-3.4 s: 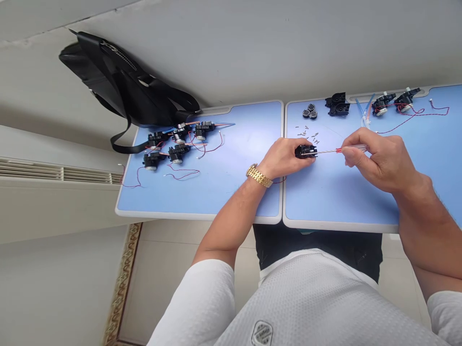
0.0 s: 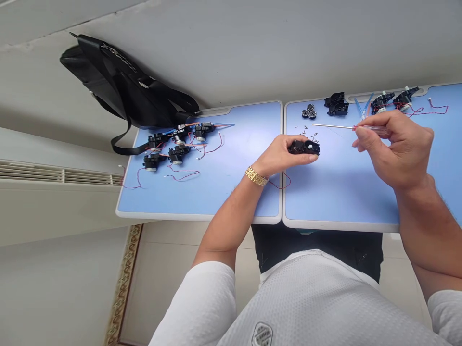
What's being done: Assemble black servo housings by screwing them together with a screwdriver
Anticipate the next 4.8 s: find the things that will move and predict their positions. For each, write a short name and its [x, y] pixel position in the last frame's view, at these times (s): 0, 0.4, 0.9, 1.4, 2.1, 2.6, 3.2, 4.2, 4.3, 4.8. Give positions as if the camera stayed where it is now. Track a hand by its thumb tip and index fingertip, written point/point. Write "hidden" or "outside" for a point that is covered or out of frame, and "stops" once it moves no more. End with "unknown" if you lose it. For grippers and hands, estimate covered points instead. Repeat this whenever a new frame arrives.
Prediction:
black servo housing: [305, 148] [317, 176] [318, 177] [320, 177] [320, 176] [320, 176] [315, 160] [309, 148] [309, 148] [313, 155]
screwdriver with clear and red handle: [354, 128] [345, 134] [337, 134] [318, 131] [320, 134] [322, 134] [345, 126] [362, 125] [364, 124] [370, 124]
left hand: [319, 161]/[314, 157] [324, 192]/[325, 183] [324, 191]/[322, 184] [323, 190]/[321, 185] [324, 189]/[322, 184] [324, 190]/[321, 184] [323, 171]/[321, 166] [318, 154]/[324, 137] [318, 154]/[324, 137] [318, 158]/[326, 145]
right hand: [358, 127]/[356, 134] [348, 138]/[342, 132] [341, 139]/[331, 133] [324, 137]/[311, 131] [326, 139]/[315, 133] [329, 140]/[318, 134] [353, 126]/[344, 123] [369, 123]/[362, 122] [371, 124]/[366, 119] [375, 117]/[376, 116]

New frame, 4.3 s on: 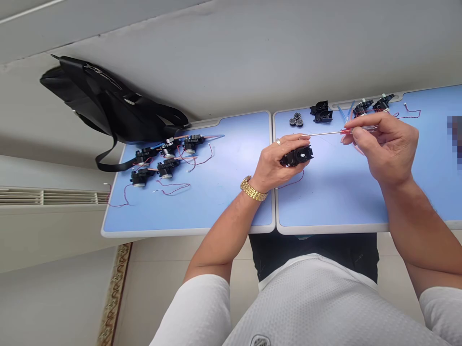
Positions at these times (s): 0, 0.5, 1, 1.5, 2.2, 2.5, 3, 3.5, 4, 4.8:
black servo housing: [297, 156] [302, 162] [303, 163] [304, 164] [298, 157] [299, 158] [301, 160] stops
screwdriver with clear and red handle: [345, 132] [350, 132] [349, 133] [344, 136] [353, 134] [345, 142] [341, 143] [338, 144] [337, 147] [333, 149]
left hand: [306, 160]/[311, 145] [307, 164]/[314, 151] [306, 166]/[315, 152] [301, 166]/[313, 156] [305, 163]/[308, 153] [306, 165]/[309, 157] [306, 167]/[311, 159] [306, 167]/[310, 159] stops
right hand: [351, 131]/[346, 127] [354, 125]/[355, 124] [353, 126]/[354, 128] [346, 133]/[346, 134] [359, 129]/[357, 129] [348, 137]/[345, 139] [343, 139]/[342, 143] [342, 139]/[340, 144] [343, 140]/[337, 150] [336, 146]/[335, 155]

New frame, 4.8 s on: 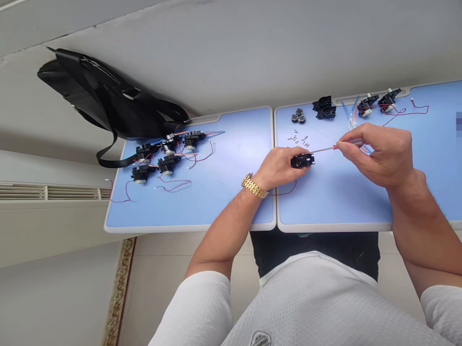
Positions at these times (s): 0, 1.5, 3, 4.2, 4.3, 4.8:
right hand: [340, 143]/[339, 152] [334, 149]/[336, 150] [338, 142]/[338, 145] [337, 144]/[336, 142] [339, 144]/[337, 142] [334, 148]/[338, 150]

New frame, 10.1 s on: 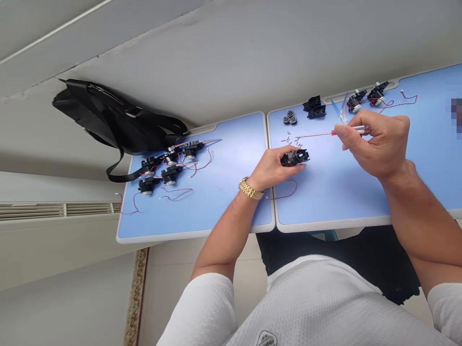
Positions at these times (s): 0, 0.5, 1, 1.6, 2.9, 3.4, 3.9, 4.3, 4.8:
black servo housing: [295, 158] [312, 178] [317, 179] [314, 177] [295, 157] [297, 160] [298, 161] [294, 158] [287, 148]
screwdriver with clear and red handle: [335, 133] [322, 125] [310, 130] [318, 128] [338, 124] [339, 125] [338, 126] [341, 123] [334, 135]
left hand: [303, 167]/[303, 155] [315, 186]/[321, 178] [318, 186]/[321, 178] [314, 183]/[319, 175] [296, 161]/[305, 147] [296, 164]/[308, 150] [296, 165]/[308, 151] [296, 161]/[303, 149] [292, 154]/[294, 144]
right hand: [335, 125]/[346, 142] [327, 131]/[317, 126] [312, 135]/[304, 131] [322, 132]/[313, 125] [336, 118]/[342, 123] [337, 115]/[336, 121] [335, 117]/[338, 124] [341, 115]/[345, 122] [334, 131]/[337, 133]

